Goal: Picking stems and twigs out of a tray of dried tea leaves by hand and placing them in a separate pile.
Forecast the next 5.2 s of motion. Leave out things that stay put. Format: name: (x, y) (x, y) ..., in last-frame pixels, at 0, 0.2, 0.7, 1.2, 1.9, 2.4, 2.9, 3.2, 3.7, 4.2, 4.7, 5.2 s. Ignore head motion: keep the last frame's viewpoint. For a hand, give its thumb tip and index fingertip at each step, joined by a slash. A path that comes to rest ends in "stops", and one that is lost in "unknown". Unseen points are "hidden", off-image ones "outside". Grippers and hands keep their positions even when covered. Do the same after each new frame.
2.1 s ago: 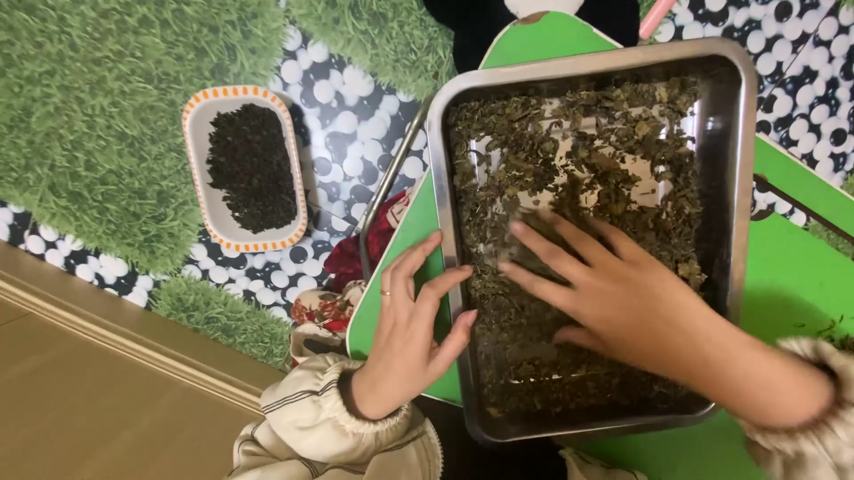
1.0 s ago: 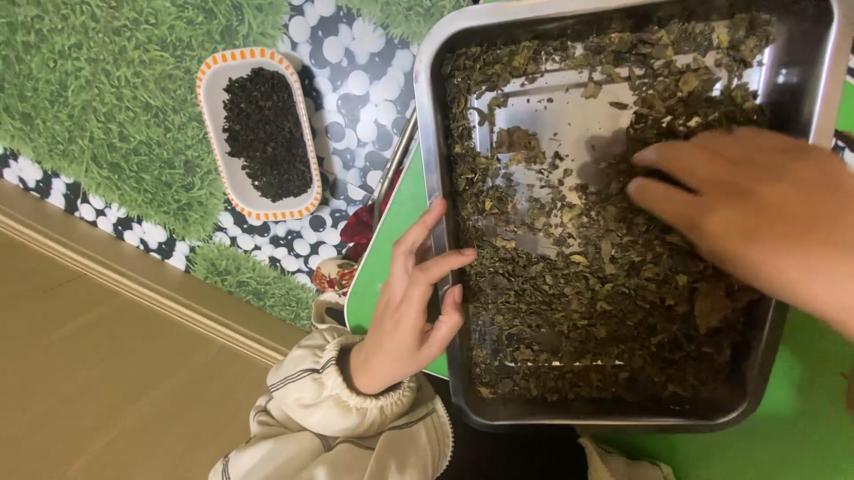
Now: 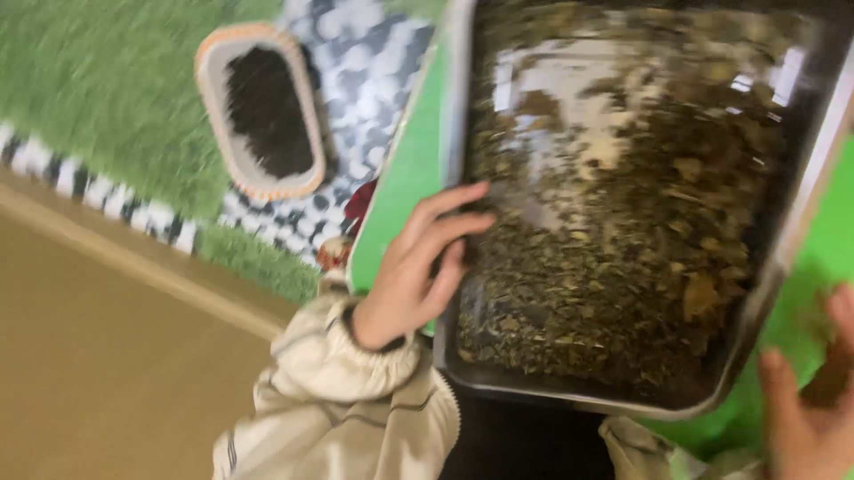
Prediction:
metal tray of tea leaves: (630, 193) (617, 189) (646, 189) (652, 216) (744, 248) stops
white dish with orange-striped rim: (260, 112) (260, 112) (297, 113) (259, 119) (284, 98) (366, 97) (394, 105) (388, 102) (367, 107) (391, 105) (402, 115) (377, 102)
left hand: (457, 250)/(486, 219) (427, 237)/(430, 207) (309, 188)/(321, 185) (286, 192)/(281, 181) (309, 260)/(294, 210) (388, 256)/(392, 251) (405, 255)/(405, 248) (398, 254)/(401, 241) (388, 260)/(365, 209) (402, 252)/(405, 253) (409, 257)/(414, 258) (397, 245)/(403, 244)

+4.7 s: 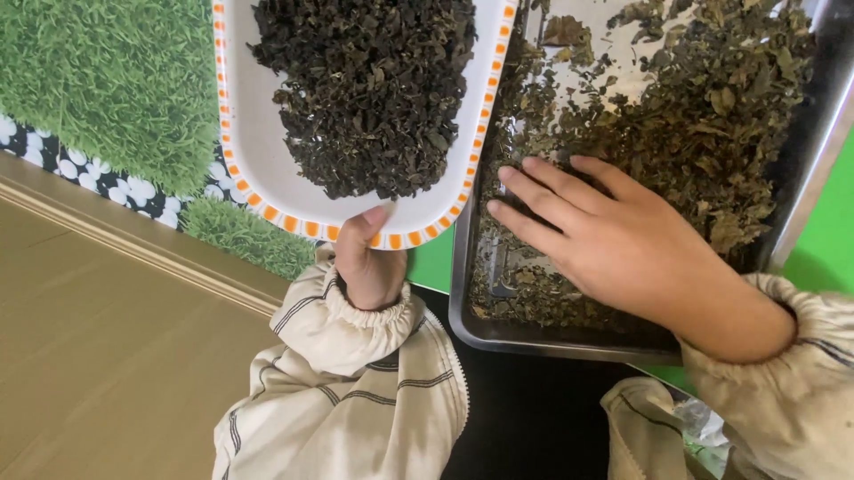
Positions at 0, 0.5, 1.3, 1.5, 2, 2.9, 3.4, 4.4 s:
white dish with orange-striped rim: (363, 72) (339, 62) (369, 103) (419, 119) (486, 151) (232, 94) (255, 100) (258, 96)
left hand: (379, 220)/(382, 219) (368, 210)/(373, 208) (372, 248)/(353, 240) (389, 250)/(330, 211) (383, 259)/(353, 213) (262, 183)/(248, 152) (284, 171)/(282, 145) (296, 171)/(303, 161)
right hand: (560, 228)/(506, 187) (593, 197)/(586, 172) (704, 207)/(716, 149) (702, 209)/(722, 145) (697, 211)/(712, 150) (532, 246)/(504, 157) (653, 310)/(620, 272) (587, 207)/(596, 202)

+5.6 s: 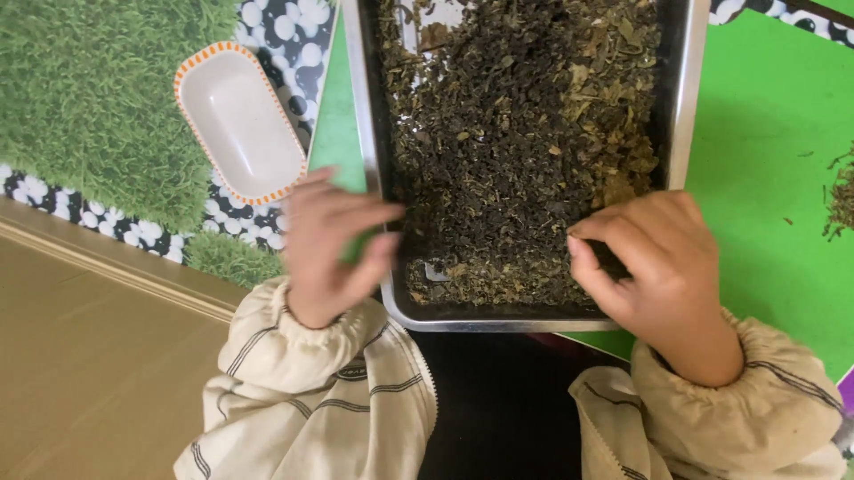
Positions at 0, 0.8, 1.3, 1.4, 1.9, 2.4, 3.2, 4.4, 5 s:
left hand: (389, 232)/(387, 213) (474, 197)/(479, 191) (475, 208)/(484, 207) (473, 208)/(484, 207) (449, 225)/(440, 217) (458, 256)/(453, 253) (526, 339)/(530, 320) (391, 209)/(393, 196) (475, 247)/(477, 219)
right hand: (578, 232)/(586, 235) (798, 235)/(809, 233) (791, 230)/(802, 224) (789, 229)/(798, 226) (826, 224)/(845, 228) (773, 250)/(794, 241) (643, 312)/(642, 308) (553, 227)/(553, 218) (552, 211)/(544, 201)

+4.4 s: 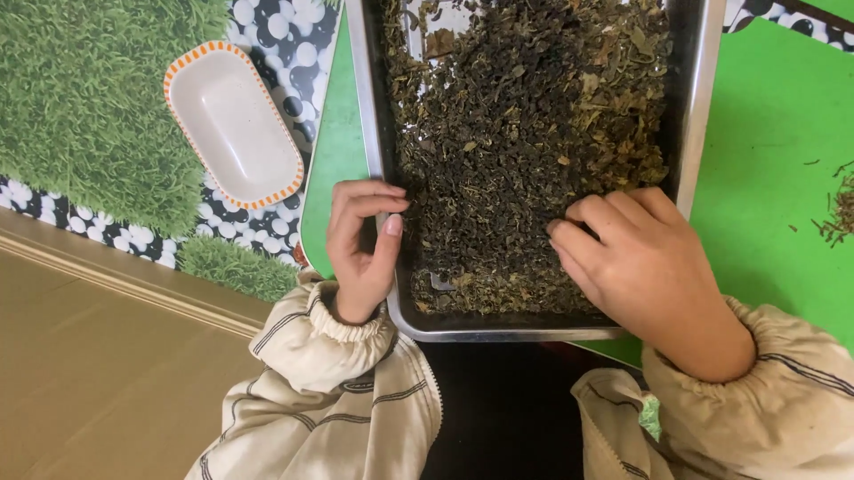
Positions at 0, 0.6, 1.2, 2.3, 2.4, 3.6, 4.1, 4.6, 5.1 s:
left hand: (399, 220)/(402, 207) (486, 261)/(489, 232) (497, 253)/(503, 228) (512, 273)/(511, 260) (516, 280)/(509, 259) (514, 279)/(510, 256) (510, 280)/(504, 265) (516, 282)/(511, 258) (501, 269)/(503, 262)
right hand: (565, 238)/(564, 230) (563, 221)/(556, 212) (549, 226)/(551, 223) (525, 269)/(535, 259) (524, 262)/(532, 255) (528, 253)/(532, 255) (523, 260)/(529, 262) (529, 253)/(535, 256) (528, 256)/(533, 257)

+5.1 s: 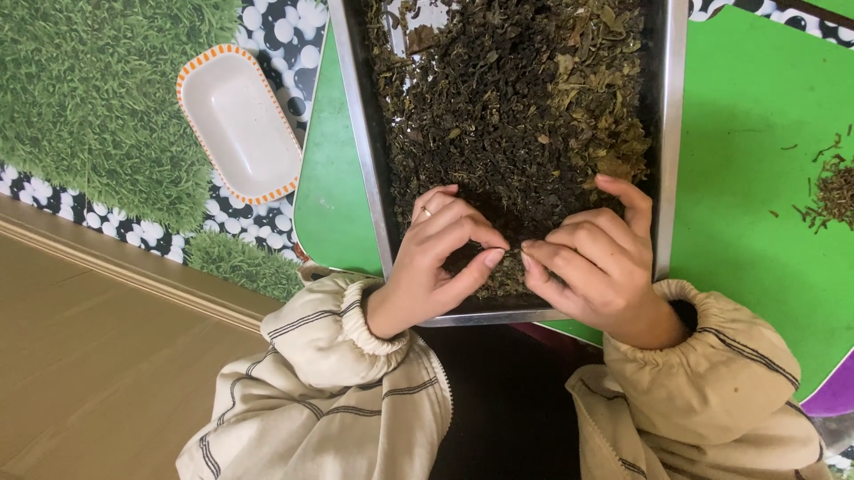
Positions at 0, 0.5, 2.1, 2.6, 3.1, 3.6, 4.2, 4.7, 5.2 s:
metal tray of tea leaves: (512, 124) (512, 124) (564, 178) (552, 185) (553, 164) (419, 458) stops
left hand: (499, 255)/(501, 249) (495, 248)/(497, 241) (436, 155)/(404, 75) (424, 152)/(405, 62) (425, 158)/(440, 74) (617, 89)/(661, 11) (589, 113)/(612, 90) (583, 133)/(584, 109) (566, 129)/(553, 114)

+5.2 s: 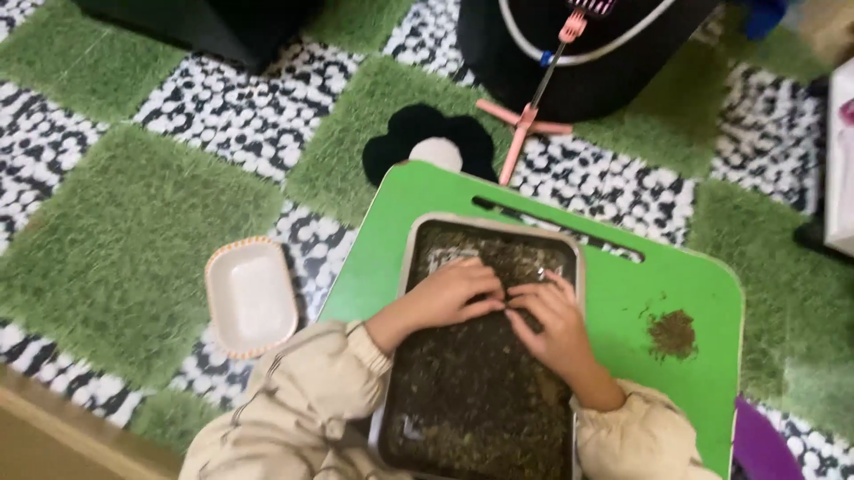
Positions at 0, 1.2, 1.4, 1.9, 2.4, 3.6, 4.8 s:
left hand: (501, 308)/(493, 301) (502, 316)/(503, 308) (501, 318)/(502, 309) (490, 310)/(495, 303) (493, 313)/(494, 307) (495, 315)/(498, 309) (464, 256)/(473, 246)
right hand: (510, 310)/(512, 307) (523, 321)/(523, 318) (520, 321)/(523, 318) (515, 318)/(517, 315) (511, 326)/(512, 302) (505, 327)/(509, 317) (521, 317)/(523, 308)

